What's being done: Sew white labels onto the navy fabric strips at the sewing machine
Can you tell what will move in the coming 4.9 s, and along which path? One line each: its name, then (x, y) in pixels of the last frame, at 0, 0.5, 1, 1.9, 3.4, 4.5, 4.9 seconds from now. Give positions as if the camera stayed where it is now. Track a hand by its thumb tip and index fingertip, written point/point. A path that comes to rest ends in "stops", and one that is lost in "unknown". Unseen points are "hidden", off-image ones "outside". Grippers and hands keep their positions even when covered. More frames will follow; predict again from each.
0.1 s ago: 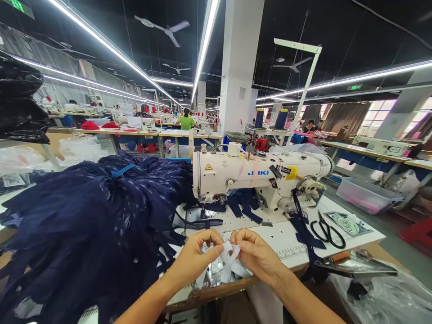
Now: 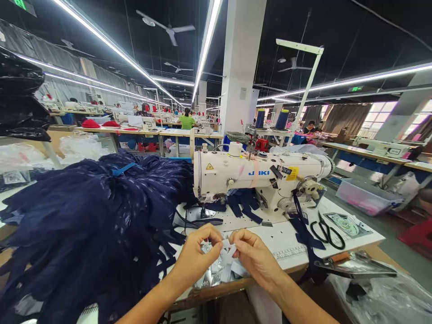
white label: (227, 245) (227, 241) (228, 238) (229, 225) (220, 230) (220, 232) (215, 244)
left hand: (223, 243)/(220, 252) (221, 243)/(222, 251) (223, 239)/(225, 246) (233, 231)/(230, 238) (223, 230)/(226, 224) (216, 234)/(214, 240) (214, 242)/(211, 248)
right hand: (239, 244)/(239, 247) (233, 238)/(233, 241) (233, 234)/(231, 237) (232, 217)/(234, 222) (228, 222)/(229, 230) (233, 230)/(227, 222) (225, 238)/(222, 242)

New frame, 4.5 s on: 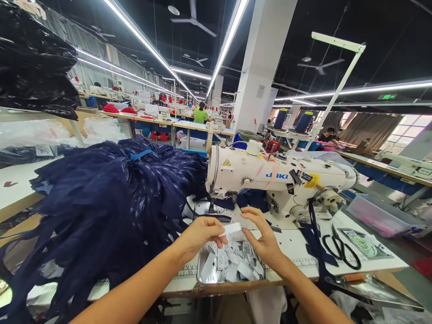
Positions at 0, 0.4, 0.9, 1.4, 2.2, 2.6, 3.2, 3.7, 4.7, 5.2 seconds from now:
white label: (232, 229) (227, 240) (247, 209) (236, 221) (212, 213) (211, 224) (214, 217) (215, 225) (209, 215) (207, 211)
navy fabric strip: (219, 218) (219, 218) (222, 214) (212, 217) (207, 228) (199, 234) (204, 234) (211, 222) (215, 217) (212, 214)
left hand: (228, 230)/(225, 236) (226, 239)/(222, 244) (220, 215)/(221, 215) (217, 207)/(208, 215) (217, 215)/(212, 222) (214, 222)/(210, 227) (217, 219)/(212, 226) (221, 225)/(214, 231) (214, 219)/(210, 223) (209, 217)/(206, 221)
right hand: (245, 229)/(240, 220) (238, 236)/(234, 240) (252, 207)/(254, 213) (243, 216)/(244, 220) (215, 212)/(216, 215) (212, 219)/(216, 221) (215, 218)/(220, 221) (217, 223)/(221, 226) (247, 204)/(246, 211) (220, 214)/(221, 219)

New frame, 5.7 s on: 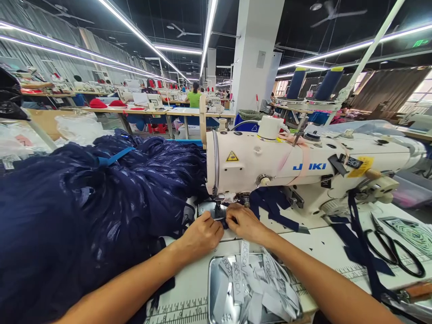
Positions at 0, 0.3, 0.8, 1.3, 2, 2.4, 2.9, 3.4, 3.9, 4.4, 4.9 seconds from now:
navy fabric strip: (222, 221) (224, 223) (221, 223) (220, 216) (221, 214) (220, 211) stops
left hand: (220, 228)/(216, 232) (219, 229)/(217, 232) (214, 230)/(211, 233) (218, 229)/(221, 232) (218, 226)/(224, 227) (220, 222)/(223, 225) (201, 218)/(209, 219) (215, 217)/(216, 217) (210, 223)/(218, 221) (207, 224)/(218, 219) (204, 215)/(217, 211)
right hand: (229, 220)/(230, 227) (228, 219)/(226, 226) (232, 230)/(226, 231) (236, 219)/(221, 215) (235, 215)/(220, 212) (235, 214)/(221, 209) (229, 220)/(222, 213) (226, 223)/(218, 216) (228, 222)/(220, 219) (227, 223)/(220, 217) (225, 222)/(220, 209)

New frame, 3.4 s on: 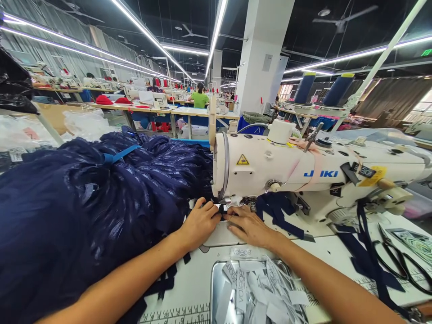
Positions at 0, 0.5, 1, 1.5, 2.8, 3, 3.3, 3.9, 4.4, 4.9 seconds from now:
tied bundle of navy strips: (100, 210) (100, 210) (100, 210) (100, 210) (100, 210) (100, 210) (100, 210) (87, 219) (81, 227) (77, 231)
left hand: (219, 219)/(220, 219) (213, 226)/(222, 223) (210, 227)/(222, 221) (208, 217)/(221, 214) (213, 210)/(215, 208) (214, 209)/(214, 208) (214, 209)/(215, 207) (153, 209)/(159, 194) (146, 220)/(155, 219) (123, 219)/(149, 196)
right hand: (230, 227)/(222, 219) (232, 225)/(224, 222) (231, 227)/(224, 220) (229, 225)/(224, 212) (239, 226)/(234, 230) (236, 226)/(231, 229) (238, 222)/(232, 225) (237, 221)/(236, 221) (233, 234)/(235, 237) (165, 273)/(163, 255)

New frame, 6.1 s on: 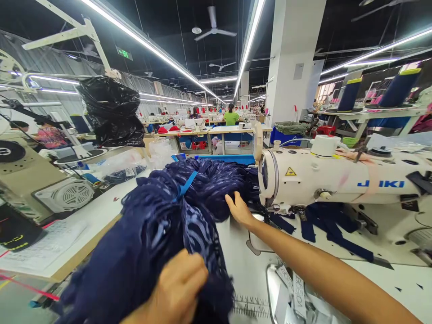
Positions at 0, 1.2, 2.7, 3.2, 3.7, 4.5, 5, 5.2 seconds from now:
tied bundle of navy strips: (169, 221) hidden (180, 207) stops
navy fabric strip: hidden (261, 234) (270, 219) (262, 216) (263, 221) (271, 234) (267, 229) (266, 231)
white label: hidden hidden (269, 235) (263, 225) (265, 228) (266, 212) (264, 225) (261, 225)
small navy fabric piece: hidden hidden hidden hidden hidden hidden (295, 227) (282, 226)
right hand: (227, 195)/(229, 193) (264, 229)/(259, 236) (280, 228)/(279, 231) (269, 218)/(270, 224) (268, 221)/(272, 227) (308, 232)/(310, 231) (310, 219)/(304, 219) (291, 218)/(288, 217)

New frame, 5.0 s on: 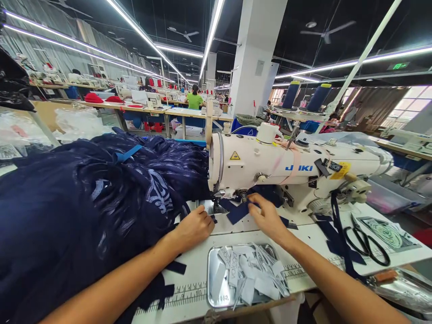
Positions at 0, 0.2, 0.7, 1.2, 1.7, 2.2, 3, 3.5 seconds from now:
navy fabric strip: (213, 219) (212, 222) (211, 222) (214, 220) (216, 227) (208, 241) (215, 222) (210, 222)
small navy fabric piece: (238, 213) (228, 213) (220, 208) (217, 209) (217, 209) (217, 210) (218, 211) (250, 211)
right hand: (250, 205)/(246, 205) (236, 206)/(234, 205) (225, 218)/(226, 222) (220, 217)/(222, 222) (222, 218)/(222, 223) (222, 216)/(219, 220) (223, 218)/(224, 224) (257, 205)/(260, 211)

